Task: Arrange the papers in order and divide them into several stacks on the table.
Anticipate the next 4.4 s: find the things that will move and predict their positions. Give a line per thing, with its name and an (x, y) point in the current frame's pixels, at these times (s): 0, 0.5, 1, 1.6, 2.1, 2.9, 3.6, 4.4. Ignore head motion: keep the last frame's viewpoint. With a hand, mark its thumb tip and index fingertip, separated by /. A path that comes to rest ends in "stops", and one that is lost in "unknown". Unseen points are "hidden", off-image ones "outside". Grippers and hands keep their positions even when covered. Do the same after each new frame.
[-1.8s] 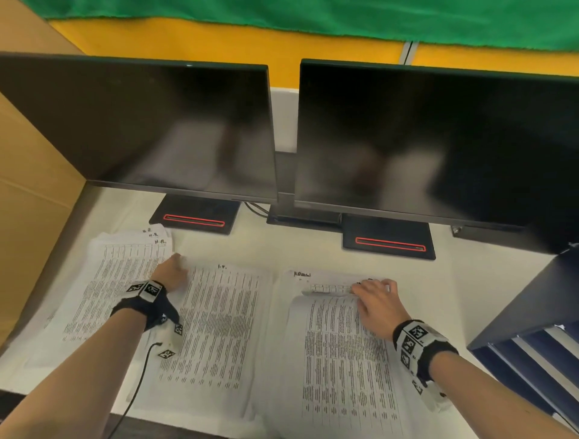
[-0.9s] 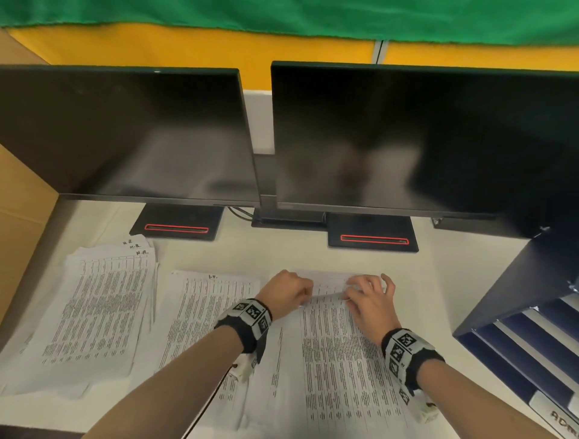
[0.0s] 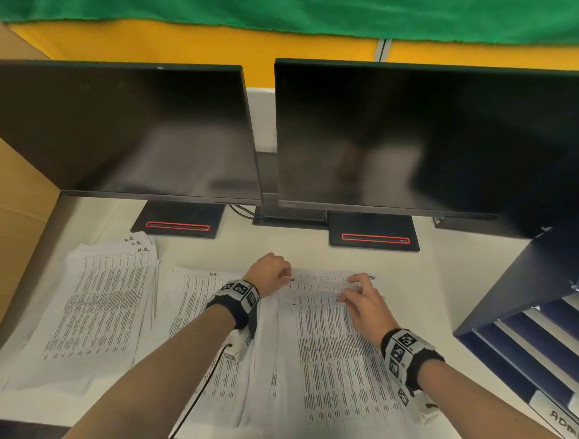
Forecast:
printed sheet marked I.T.: hidden hidden hidden (316, 283) (321, 281) (207, 285) (180, 319) (180, 319)
left hand: (289, 275)/(289, 274) (288, 262)/(290, 260) (291, 277)/(289, 277) (284, 277)/(290, 271) (293, 265)/(293, 267) (170, 241)/(173, 243) (287, 272)/(291, 267) (287, 292)/(286, 291)
right hand: (347, 306)/(344, 307) (348, 310)/(340, 307) (345, 305)/(339, 303) (348, 310)/(338, 306) (354, 309)/(340, 305) (355, 303)/(347, 306) (347, 302)/(327, 286) (340, 307)/(332, 300)

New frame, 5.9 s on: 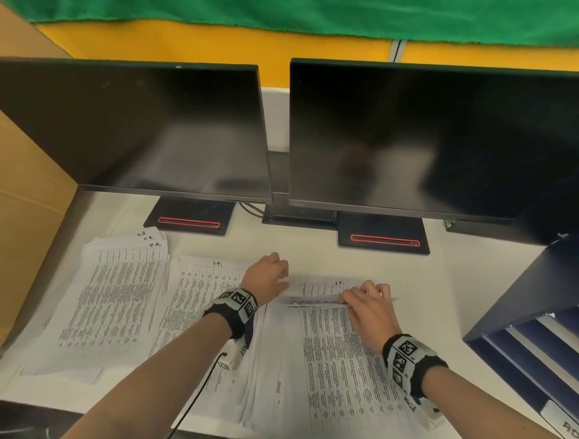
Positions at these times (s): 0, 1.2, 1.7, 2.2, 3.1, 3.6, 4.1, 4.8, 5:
printed sheet marked I.T.: (321, 288) (325, 271) (206, 316) (191, 314) stops
left hand: (287, 280)/(285, 273) (283, 262)/(289, 265) (168, 279)/(175, 281) (290, 272)/(294, 271) (300, 290)/(293, 288) (281, 280)/(283, 281) (282, 284)/(284, 288) (289, 286)/(289, 277) (290, 285)/(290, 277)
right hand: (348, 313)/(343, 311) (359, 298)/(345, 299) (351, 302)/(335, 298) (352, 315)/(333, 305) (352, 322)/(334, 306) (348, 323)/(329, 310) (345, 310)/(338, 305) stops

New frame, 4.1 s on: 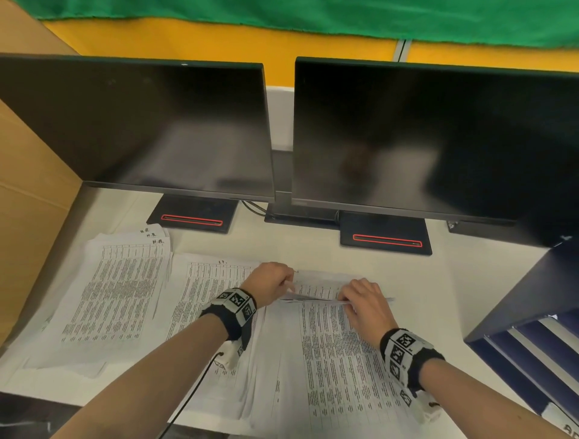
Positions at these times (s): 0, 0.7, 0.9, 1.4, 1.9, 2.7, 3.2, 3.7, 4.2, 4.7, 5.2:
stack of printed papers: (337, 355) (336, 353) (336, 354) (341, 356) (340, 353) (339, 347) (339, 346) (338, 352) (335, 335) (327, 332) (327, 334)
printed sheet marked I.T.: hidden (318, 289) (318, 288) (313, 270) (213, 298) (195, 303) stops
printed sheet marked Task List: (342, 349) (344, 349) (343, 350) (344, 350) (345, 346) (343, 338) (345, 337) (344, 340) (342, 324) (335, 317) (337, 324)
left hand: (284, 282)/(286, 286) (290, 284)/(291, 275) (292, 284)/(292, 276) (275, 262)/(285, 260) (169, 265)/(170, 268) (298, 256)/(309, 246) (311, 254)/(308, 254) (308, 288)/(305, 291) (297, 259)/(299, 266) (285, 276)/(283, 284) (284, 274)/(275, 283)
right hand: (346, 309)/(340, 304) (347, 310)/(340, 309) (346, 307)/(340, 306) (354, 299)/(342, 298) (349, 299)/(338, 297) (352, 308)/(337, 296) (352, 303)/(339, 293) (350, 308)/(340, 300) (345, 274)/(344, 274) (364, 292)/(375, 294) (372, 299)/(375, 291)

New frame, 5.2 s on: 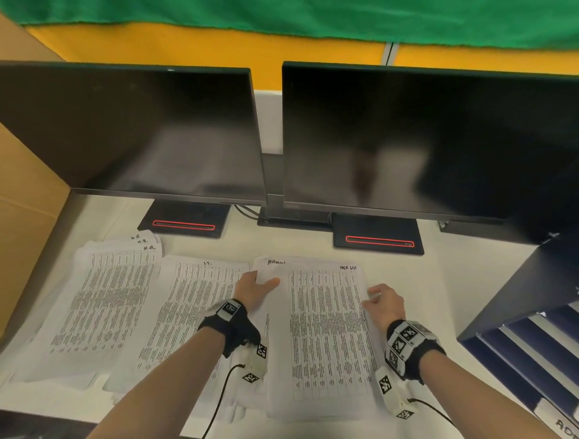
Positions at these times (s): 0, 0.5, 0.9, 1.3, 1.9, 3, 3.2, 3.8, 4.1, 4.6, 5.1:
stack of printed papers: (321, 337) (308, 338) (313, 341) (314, 339) (298, 338) (295, 345) stops
printed sheet marked Task List: (327, 329) (397, 354) (404, 357) (407, 352) (414, 354) (413, 372) (413, 372) (413, 372) hidden hidden hidden
printed sheet marked Task List: hidden hidden hidden hidden hidden (301, 275) (310, 274) (354, 319) (394, 339) (407, 359) (407, 359)
left hand: (278, 277)/(269, 287) (276, 279)/(267, 271) (301, 294)/(296, 265) (293, 277)/(289, 278) (269, 273)/(269, 273) (264, 286)/(263, 285) (269, 280)/(269, 278) (268, 285)/(266, 283) (278, 283)/(278, 281) (276, 283)/(277, 282) (273, 286)/(273, 286)
right hand: (366, 301)/(369, 293) (443, 318)/(441, 321) (355, 317)/(362, 289) (368, 312)/(376, 295) (359, 320)/(370, 298) (319, 270)/(325, 274) (326, 265)/(335, 277) (362, 283)/(363, 292) (436, 305)/(435, 302) (353, 287)/(351, 268) (342, 278)/(346, 276)

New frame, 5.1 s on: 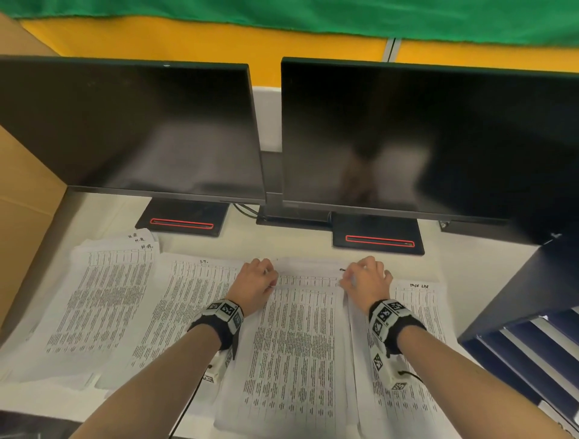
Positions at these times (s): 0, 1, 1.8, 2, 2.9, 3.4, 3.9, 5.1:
printed sheet marked Task List: (321, 269) (319, 276) (317, 270) (319, 273) (334, 260) (386, 341) (388, 345) (410, 369)
right hand: (342, 279)/(346, 276) (351, 266)/(353, 272) (340, 269)/(350, 254) (347, 291)/(354, 279) (375, 267)/(370, 264) (430, 313)/(438, 312) (374, 284)/(366, 274) (347, 276)/(340, 273)

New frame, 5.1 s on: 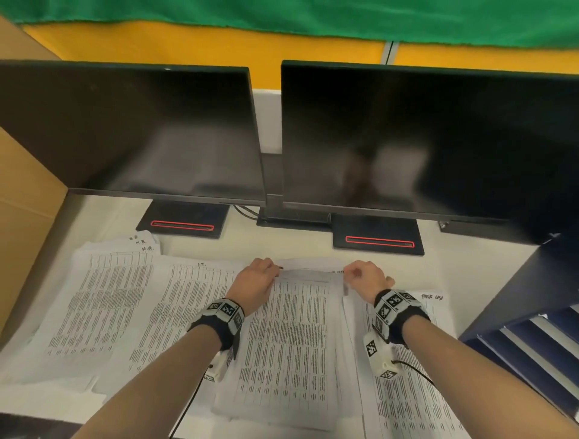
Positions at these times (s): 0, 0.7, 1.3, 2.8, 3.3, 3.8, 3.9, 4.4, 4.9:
printed sheet marked Task List: (321, 272) (316, 275) (327, 247) (388, 366) stops
printed sheet marked Task List: hidden hidden hidden (308, 274) (309, 269) (310, 268) (310, 268) (311, 266) (389, 219)
left hand: (270, 280)/(275, 277) (264, 296)/(272, 295) (262, 287)/(276, 280) (263, 291)/(268, 286) (271, 285)/(277, 280) (265, 286)/(276, 275) (264, 288)/(276, 275) (271, 284)/(277, 276) (268, 283)/(279, 273)
right hand: (348, 277)/(340, 273) (349, 271)/(348, 272) (392, 202)/(383, 206) (339, 262)/(344, 267) (327, 275)/(324, 277) (347, 270)/(342, 265) (341, 272)/(347, 251) (337, 256)/(341, 267) (481, 187)/(472, 178)

